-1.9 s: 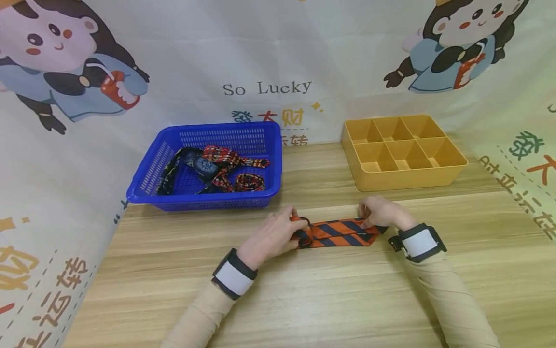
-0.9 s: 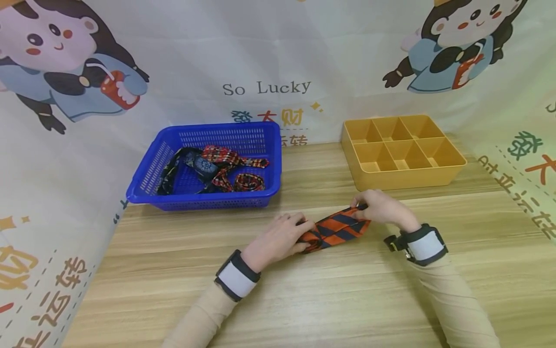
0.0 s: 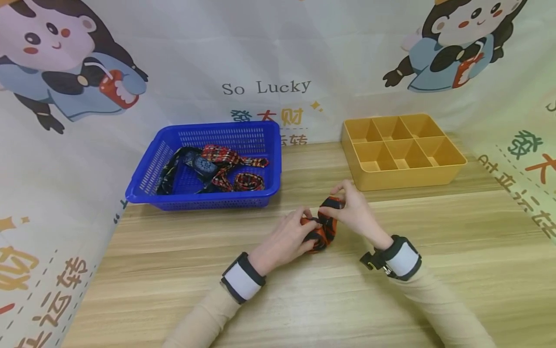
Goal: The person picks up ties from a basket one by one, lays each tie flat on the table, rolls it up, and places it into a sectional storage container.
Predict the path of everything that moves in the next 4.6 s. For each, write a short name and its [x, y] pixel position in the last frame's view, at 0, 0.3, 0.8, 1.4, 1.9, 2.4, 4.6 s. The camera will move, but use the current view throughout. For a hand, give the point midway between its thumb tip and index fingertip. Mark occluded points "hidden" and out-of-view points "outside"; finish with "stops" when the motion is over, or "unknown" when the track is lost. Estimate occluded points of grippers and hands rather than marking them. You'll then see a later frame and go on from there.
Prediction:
orange and navy striped tie: [322, 228] [315, 230] [312, 227] [308, 240] [350, 240] [391, 146] [372, 161]
left hand: [308, 228] [303, 218] [298, 208] [298, 225] [335, 208] [358, 185] [240, 178]
right hand: [317, 199] [305, 206] [298, 226] [294, 236] [334, 237] [372, 151] [368, 172]

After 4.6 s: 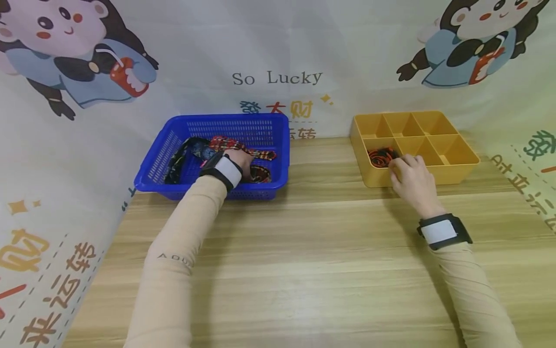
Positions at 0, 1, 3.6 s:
red multicolor checked tie: [245, 158] [261, 164] [385, 186]
left hand: [247, 171] [290, 161] [252, 188]
right hand: [378, 169] [322, 178] [515, 165]

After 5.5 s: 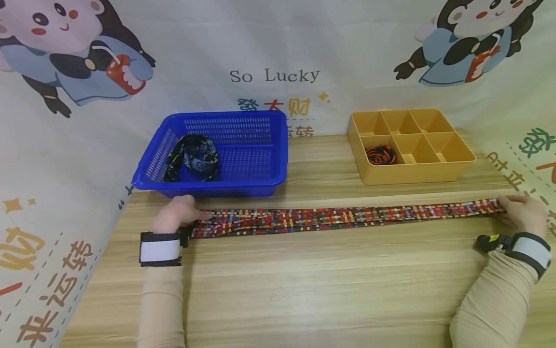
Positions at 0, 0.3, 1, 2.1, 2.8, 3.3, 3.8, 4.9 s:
red multicolor checked tie: [347, 217] [349, 217] [348, 221] [318, 224] [319, 223] [326, 219] stops
left hand: [203, 218] [223, 226] [202, 217] [370, 221] [425, 224] [351, 217] [298, 222] [423, 227]

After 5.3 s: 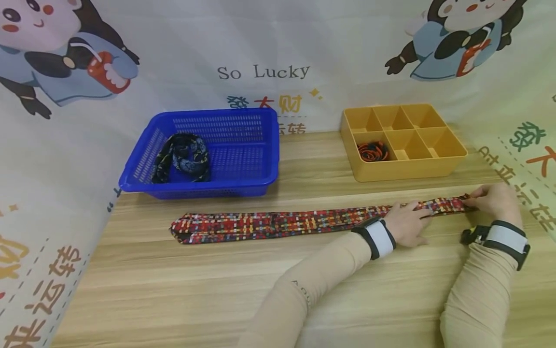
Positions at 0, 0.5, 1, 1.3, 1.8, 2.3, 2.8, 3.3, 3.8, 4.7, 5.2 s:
red multicolor checked tie: [320, 221] [320, 222] [319, 222] [318, 222] [317, 222] [316, 222] [316, 222] [314, 222] [314, 222] [312, 223] [308, 223]
left hand: [415, 227] [425, 224] [429, 225] unknown
right hand: [449, 198] [448, 197] [452, 196] [444, 198] [448, 199] [439, 197] [442, 199] [438, 198] [438, 199] [426, 202] [417, 206]

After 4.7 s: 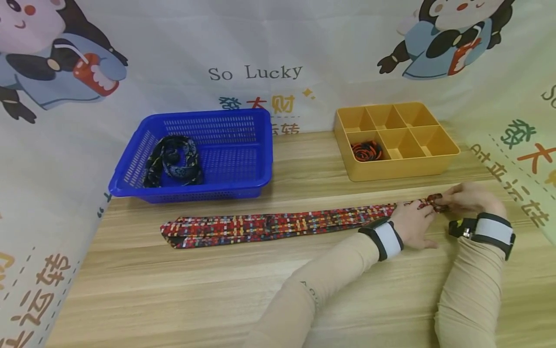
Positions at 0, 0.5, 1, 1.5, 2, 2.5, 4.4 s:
red multicolor checked tie: [308, 223] [303, 224] [302, 223] [299, 224] [298, 224] [296, 224] [284, 225]
left hand: [419, 225] [401, 223] [400, 222] [387, 226] [387, 224] [372, 225] [378, 209]
right hand: [420, 201] [411, 205] [411, 201] [400, 204] [399, 201] [393, 205] unknown

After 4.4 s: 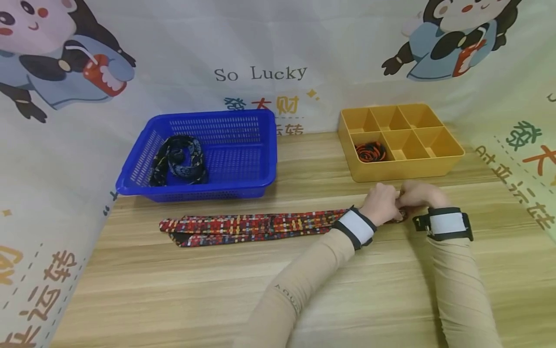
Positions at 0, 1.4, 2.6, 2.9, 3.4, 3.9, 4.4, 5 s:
red multicolor checked tie: [288, 225] [282, 225] [276, 226] [274, 226] [271, 226] [270, 225] [266, 227] [264, 227]
left hand: [382, 209] [366, 211] [354, 212] [349, 212] [340, 212] [338, 211] [333, 213] [328, 215]

